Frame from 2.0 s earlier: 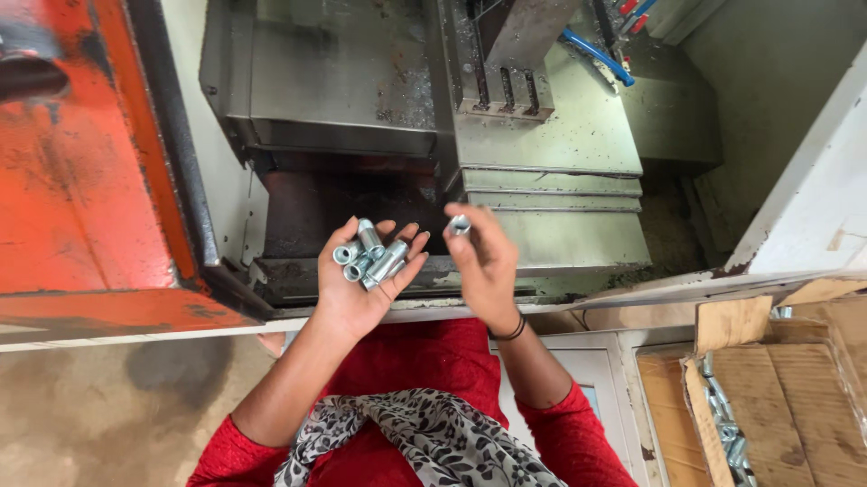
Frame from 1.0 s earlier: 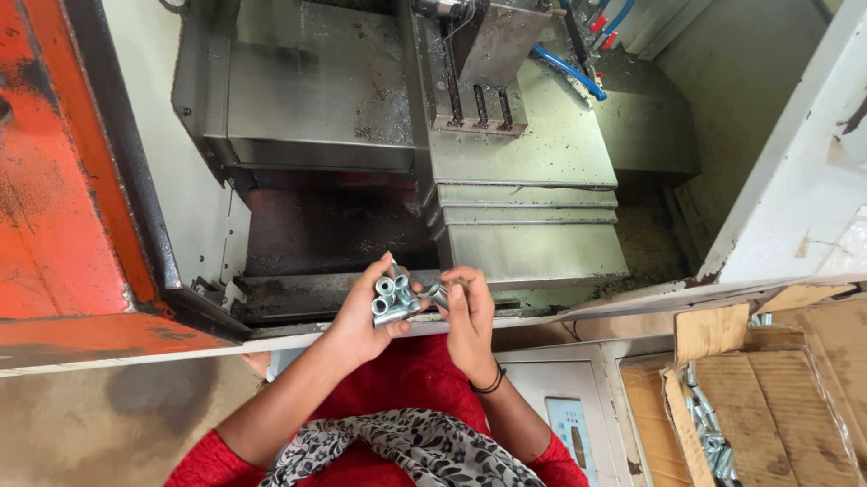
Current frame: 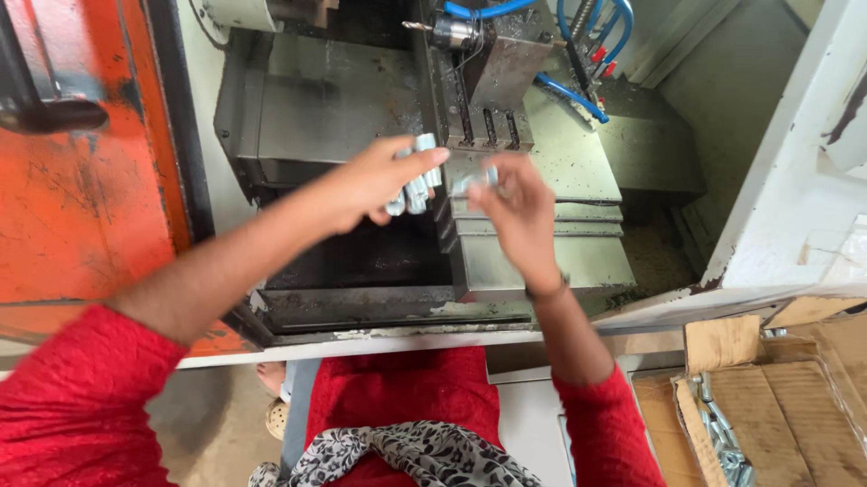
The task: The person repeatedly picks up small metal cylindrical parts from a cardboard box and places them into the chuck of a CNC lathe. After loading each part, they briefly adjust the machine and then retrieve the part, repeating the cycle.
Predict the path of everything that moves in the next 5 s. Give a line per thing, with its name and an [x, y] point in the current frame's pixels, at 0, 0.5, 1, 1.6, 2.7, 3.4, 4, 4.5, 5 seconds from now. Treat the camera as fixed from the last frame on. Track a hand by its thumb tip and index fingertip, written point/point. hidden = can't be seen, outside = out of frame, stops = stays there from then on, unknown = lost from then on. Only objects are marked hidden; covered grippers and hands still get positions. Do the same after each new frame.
bunch of silver metal sleeves: [416, 179] [434, 172] [434, 156] [433, 165] [427, 167] [416, 148] [434, 158] [625, 300] [659, 361]
silver metal sleeve: [474, 181] [387, 73] outside [363, 12] hidden hidden hidden hidden hidden
silver metal sleeve: hidden outside outside outside [359, 13] [535, 90] [822, 215] outside outside
left hand: [439, 156]/[430, 175] [419, 178]/[411, 167] [411, 158]/[405, 154] [403, 166]/[402, 156] [395, 172]/[395, 165] [396, 162]/[387, 143] [435, 174]/[417, 145] [597, 277]/[603, 268] [643, 351]/[645, 334]
right hand: [474, 194]/[484, 172] [388, 73]/[392, 65] outside outside outside [370, 16]/outside [824, 218]/outside outside outside

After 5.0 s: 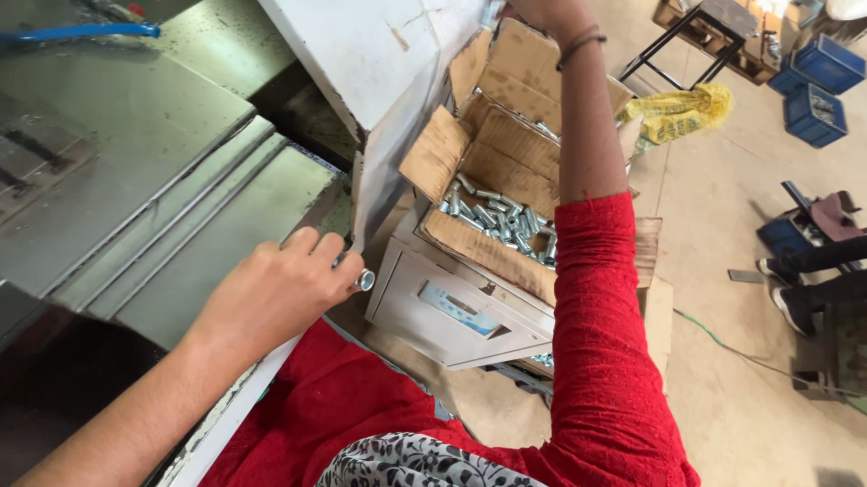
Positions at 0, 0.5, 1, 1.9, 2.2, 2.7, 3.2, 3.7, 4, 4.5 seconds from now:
bunch of silver metal sleeves: [362, 280] [302, 296] [108, 343] hidden hidden hidden hidden hidden hidden hidden
silver metal sleeve: hidden hidden hidden [81, 422] [124, 402] [134, 399] [137, 405] [111, 412] outside outside
left hand: [345, 283]/[326, 273] [282, 301]/[264, 291] [75, 357]/[49, 346] [132, 389]/[65, 370] [127, 390]/[67, 379] [133, 390]/[80, 378] [136, 392]/[80, 382] [128, 399]/[73, 388] [48, 380]/[24, 382] [2, 388]/outside
right hand: [499, 0]/[496, 9] [446, 130]/[435, 131] [117, 351]/[72, 311] [184, 358]/[194, 374] [205, 358]/[231, 370] [209, 364]/[229, 374] [210, 373]/[220, 379] [200, 359]/[195, 375] [108, 280]/[75, 264] outside

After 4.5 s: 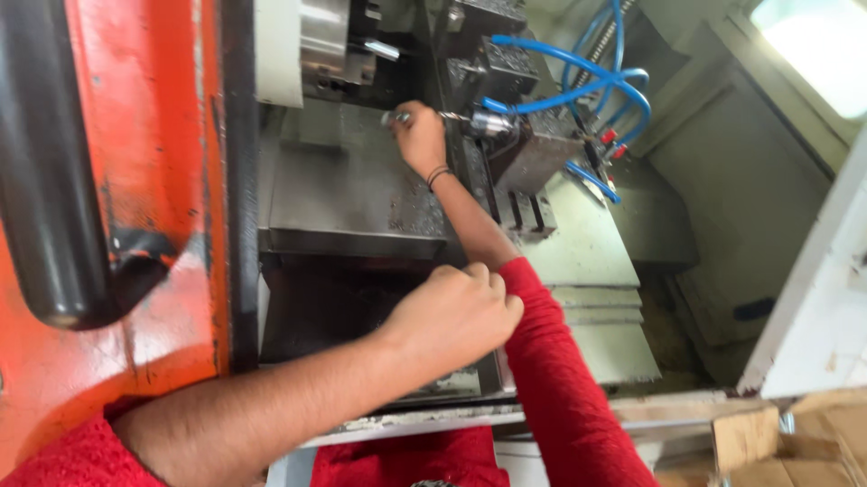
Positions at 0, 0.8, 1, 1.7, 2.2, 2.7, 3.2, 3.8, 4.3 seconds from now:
silver metal sleeve: [382, 50] [386, 31] [384, 26] [388, 66] [386, 76] [427, 170] [848, 310] outside hidden
silver metal sleeve: [396, 118] [391, 71] [390, 68] [387, 23] [383, 27] [417, 47] stops
left hand: [482, 316]/[478, 314] [463, 332]/[464, 323] [467, 337]/[465, 328] [472, 365]/[473, 358] [470, 369]/[472, 362] [484, 303]/[480, 296] [459, 305]/[442, 283] [632, 389]/[637, 388] [596, 382]/[601, 377]
right hand: [394, 117]/[401, 110] [398, 39]/[395, 24] [399, 34]/[396, 18] [392, 29]/[389, 19] [387, 33]/[390, 17] [427, 176]/[401, 144] [866, 284]/outside outside [725, 377]/[719, 365]

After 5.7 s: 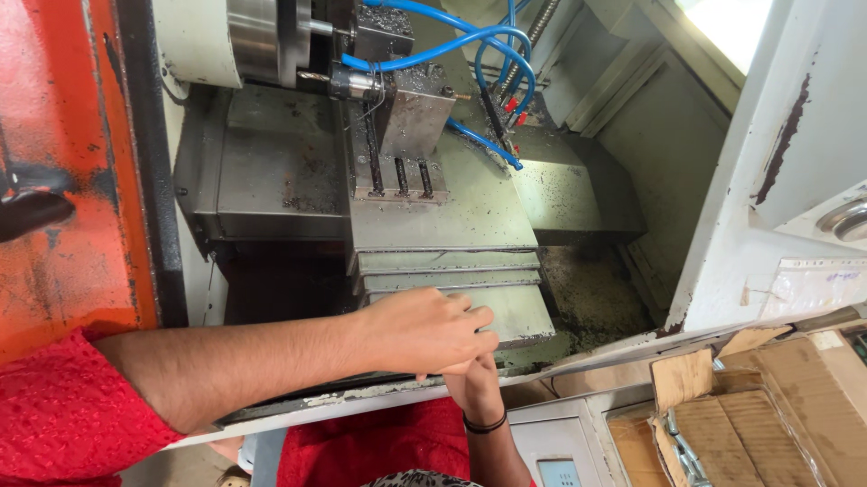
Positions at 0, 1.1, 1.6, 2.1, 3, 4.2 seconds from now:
silver metal sleeve: [320, 27] [320, 27] [320, 27] [320, 27] [320, 27] [315, 74]
silver metal sleeve: hidden hidden hidden hidden [336, 58] [312, 34]
left hand: [467, 355]/[468, 339] [466, 369]/[464, 331] [440, 351]/[442, 335] [436, 354]/[443, 335] [397, 282]/[399, 283] [410, 326]/[411, 326]
right hand: [461, 352]/[440, 331] [486, 345]/[466, 350] [472, 343]/[454, 346] [464, 345]/[449, 351] [346, 64]/[345, 64] [325, 33]/[322, 58]

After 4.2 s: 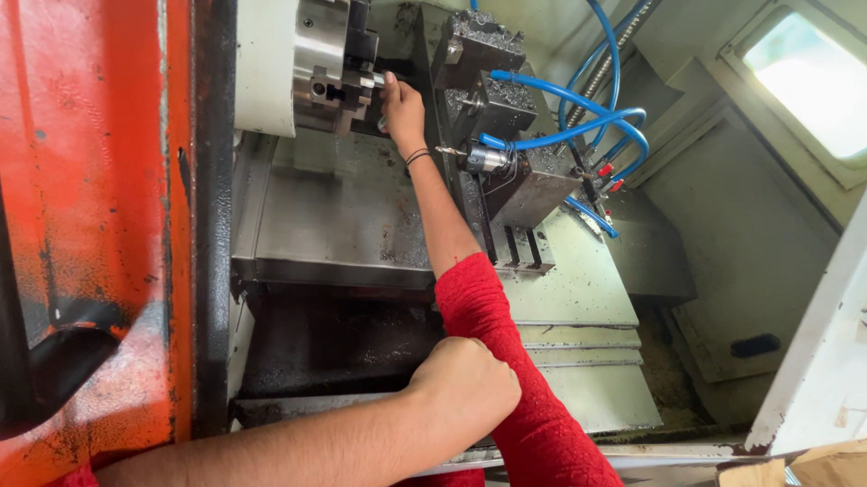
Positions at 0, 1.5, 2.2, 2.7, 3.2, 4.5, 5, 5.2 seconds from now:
bunch of silver metal sleeves: hidden hidden [532, 404] [545, 387] hidden hidden hidden hidden
silver metal sleeve: [383, 124] [815, 366] outside hidden hidden hidden hidden hidden
left hand: [470, 405]/[471, 404] [507, 355]/[488, 342] [529, 436]/[534, 442] [563, 462]/[553, 432] [552, 478]/[544, 444] outside/[529, 447] outside/[549, 459] outside/[565, 462]
right hand: [387, 74]/[380, 96] [801, 345]/[801, 322] outside outside/[606, 467] [511, 446]/[528, 432] [506, 454]/[518, 448] [503, 463]/[510, 441] [547, 480]/[518, 445]

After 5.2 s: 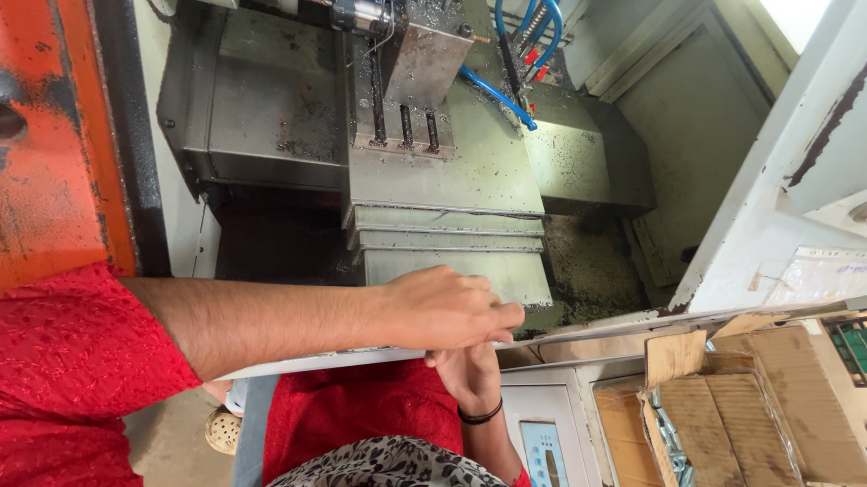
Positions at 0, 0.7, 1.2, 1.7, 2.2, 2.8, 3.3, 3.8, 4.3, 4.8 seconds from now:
silver metal sleeve: outside outside outside outside outside hidden hidden [326, 8] [375, 114] [809, 273]
silver metal sleeve: hidden [515, 308] [501, 283] [347, 101] outside outside outside hidden hidden hidden
left hand: [500, 342]/[495, 320] [500, 310]/[480, 285] [410, 318]/[409, 316] [389, 287]/[396, 284] [379, 245]/[387, 226] [382, 246]/[385, 233] [382, 257]/[386, 238] [386, 262]/[391, 246] [432, 234]/[440, 226] [440, 294]/[425, 276]
right hand: [482, 346]/[459, 320] [500, 319]/[497, 299] [499, 291]/[498, 270] [347, 108]/[349, 92] outside outside outside outside [383, 90]/[370, 84] [847, 253]/outside

